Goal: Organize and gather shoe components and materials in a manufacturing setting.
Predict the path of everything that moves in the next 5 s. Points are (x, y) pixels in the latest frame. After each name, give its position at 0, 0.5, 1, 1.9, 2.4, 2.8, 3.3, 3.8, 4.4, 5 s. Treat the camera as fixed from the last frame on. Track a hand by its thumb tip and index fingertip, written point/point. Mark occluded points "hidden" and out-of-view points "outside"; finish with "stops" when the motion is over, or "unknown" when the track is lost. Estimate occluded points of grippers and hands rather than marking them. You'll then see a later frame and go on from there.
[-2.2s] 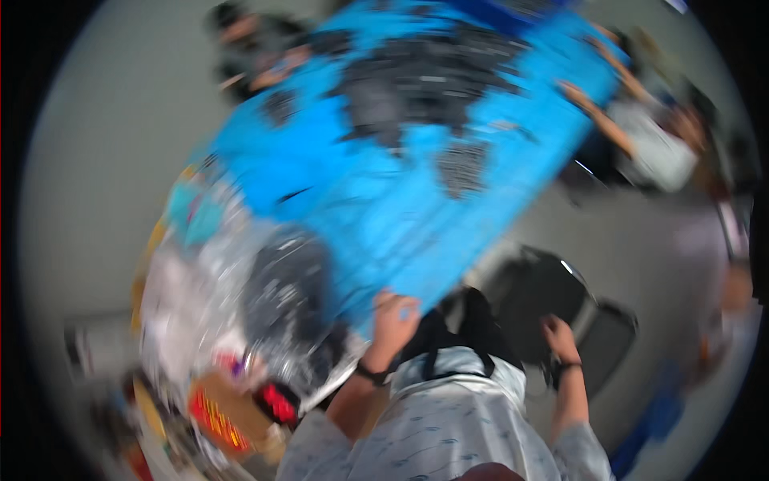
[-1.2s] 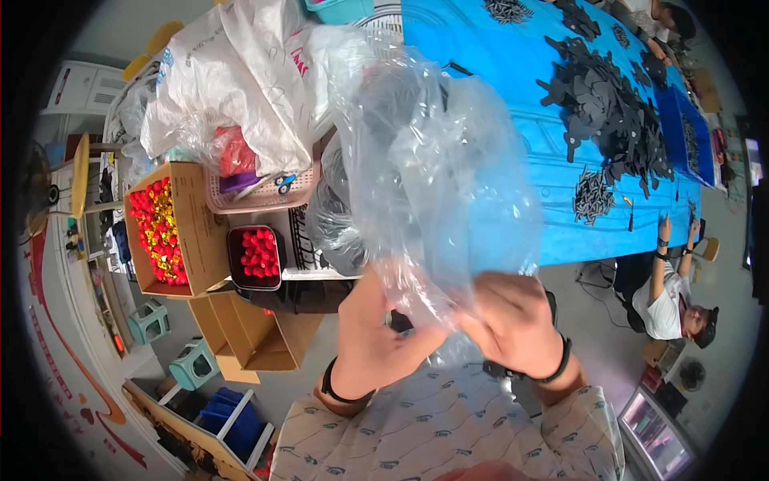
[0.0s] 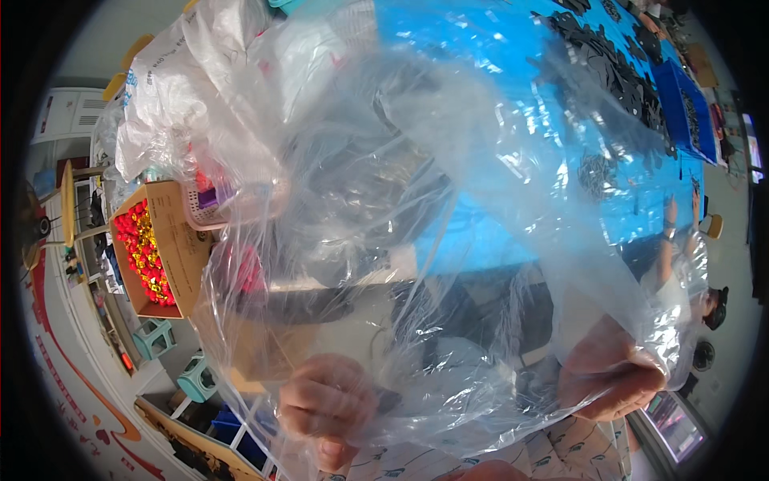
empty clear plastic bag: (445, 240) (332, 58) stops
stack of dark gray fabric shoe pieces: (578, 81) (578, 81) (568, 68) (712, 218) (731, 250) (720, 240) (592, 97) (572, 97) stops
left hand: (339, 447)/(350, 429) (125, 265)/(114, 256) (573, 72)/(530, 39) (716, 206)/(707, 195) (739, 242)/(731, 236) (729, 230)/(719, 217) (604, 119)/(590, 104) (537, 100)/(505, 69) (498, 179)/(482, 159) (508, 239)/(504, 227)
right hand: (505, 333)/(507, 313) (491, 288)/(483, 261) (584, 270)/(580, 268) (590, 256)/(587, 253) (588, 255)/(585, 254) (588, 253)/(586, 251) (592, 256)/(589, 252) (666, 337)/(641, 319) (541, 303)/(543, 300) (591, 293)/(594, 290)

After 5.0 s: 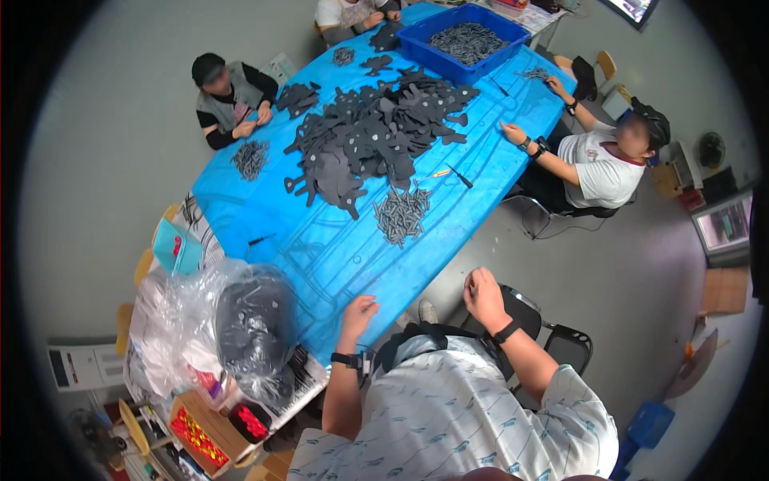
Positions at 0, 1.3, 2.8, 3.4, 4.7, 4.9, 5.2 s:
left hand: (380, 304)/(377, 297) (354, 317)/(357, 312) (366, 346)/(344, 321) (351, 328)/(327, 308) (304, 339)/(298, 328) (293, 341)/(273, 325) (309, 336)/(286, 321)
right hand: (467, 290)/(468, 286) (441, 344)/(443, 337) (481, 376)/(484, 377) (491, 358)/(491, 358) outside (429, 285)/(452, 243) (458, 279)/(484, 240)

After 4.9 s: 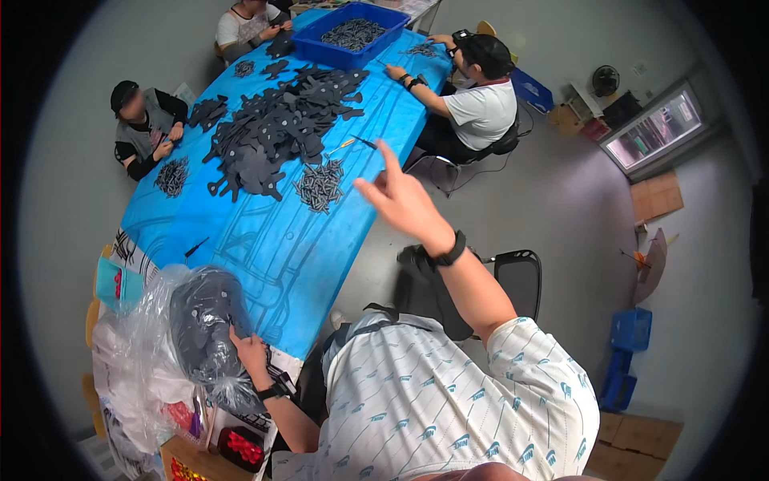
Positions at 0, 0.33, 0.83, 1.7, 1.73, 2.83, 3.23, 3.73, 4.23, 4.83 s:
left hand: (254, 335)/(230, 326) (268, 326)/(241, 319) (256, 326)/(235, 317) (260, 343)/(235, 348) (258, 343)/(233, 349) (291, 334)/(282, 325) (188, 476)/(165, 450) unknown
right hand: (368, 188)/(377, 156) (390, 207)/(403, 170) (445, 168)/(458, 157) (461, 118)/(467, 113) (448, 126)/(449, 121) (332, 351)/(318, 346) (437, 288)/(439, 286) (452, 296)/(455, 299) (450, 292)/(453, 294) (445, 287)/(444, 286)

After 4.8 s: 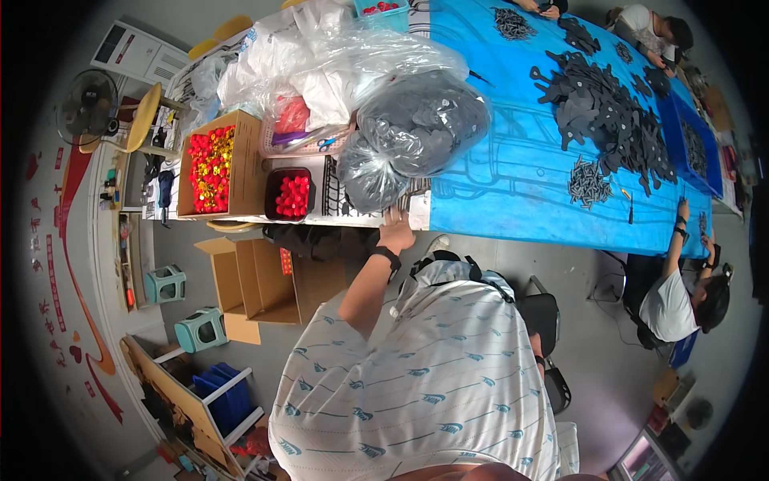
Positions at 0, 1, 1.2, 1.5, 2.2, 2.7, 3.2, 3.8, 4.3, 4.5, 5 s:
left hand: (415, 238)/(402, 210) (413, 242)/(401, 217) (393, 221)/(386, 219) (353, 208)/(346, 210) (343, 209)/(336, 212) (416, 228)/(406, 225) (436, 223)/(429, 211) (428, 218)/(418, 211) (417, 223)/(416, 219) (449, 220)/(445, 216) (489, 226)/(481, 224)
right hand: (519, 331)/(518, 330) (519, 326)/(518, 324) (518, 327)/(518, 327) (526, 333)/(525, 334) (512, 332)/(508, 333) (489, 344)/(488, 344) (487, 343)/(483, 344) (497, 331)/(493, 331) (590, 255)/(585, 255) (635, 214)/(631, 209) (667, 175)/(664, 170)

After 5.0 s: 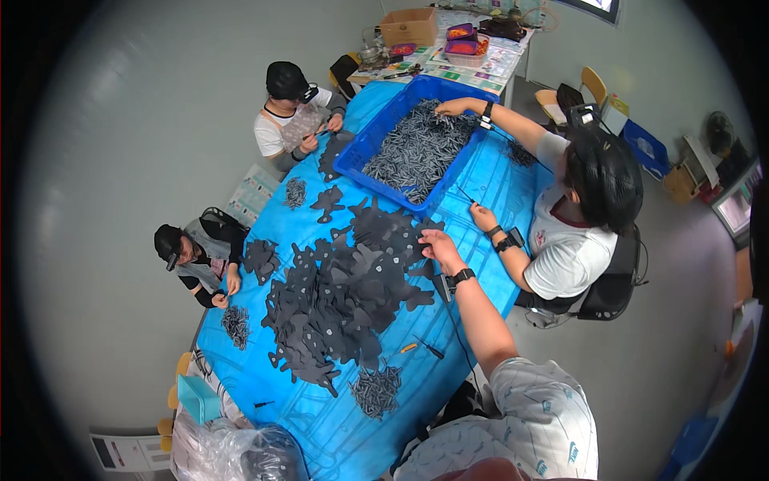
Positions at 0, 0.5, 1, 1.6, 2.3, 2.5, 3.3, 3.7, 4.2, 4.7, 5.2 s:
right hand: (425, 238)/(421, 232) (409, 226)/(416, 209) (434, 271)/(429, 269) (433, 400)/(434, 394) (473, 413)/(478, 410) (468, 415)/(471, 413) (396, 411)/(412, 374) (447, 417)/(455, 411) (484, 419)/(490, 414) stops

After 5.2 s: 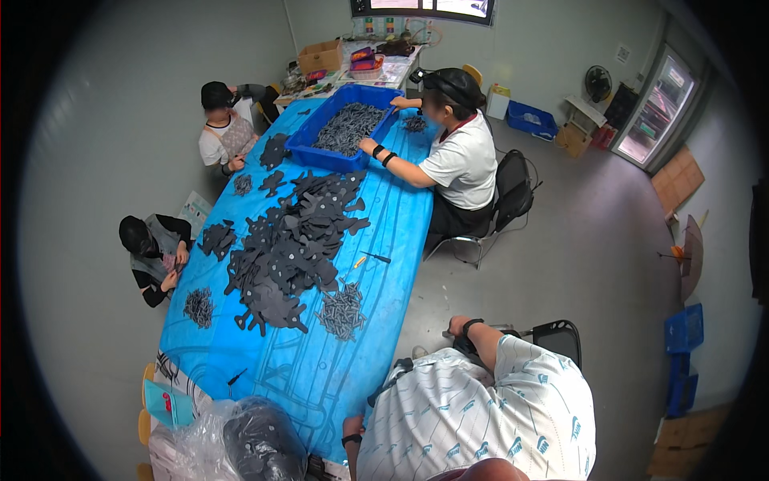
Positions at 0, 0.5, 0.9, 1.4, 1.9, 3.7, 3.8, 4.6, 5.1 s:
left hand: (365, 416)/(363, 419) (364, 416)/(363, 419) (364, 415)/(363, 419) (364, 415)/(363, 418) (364, 414)/(363, 419) (364, 415)/(364, 421) (363, 414)/(364, 421) (338, 422)/(338, 420) (293, 454)/(289, 450)
right hand: (448, 331)/(453, 330) (447, 332)/(451, 330) (447, 332)/(452, 330) (448, 331)/(452, 330) (447, 332)/(451, 331) (449, 333)/(452, 332) (449, 332)/(452, 332) (415, 287)/(418, 270) (371, 196)/(382, 182)

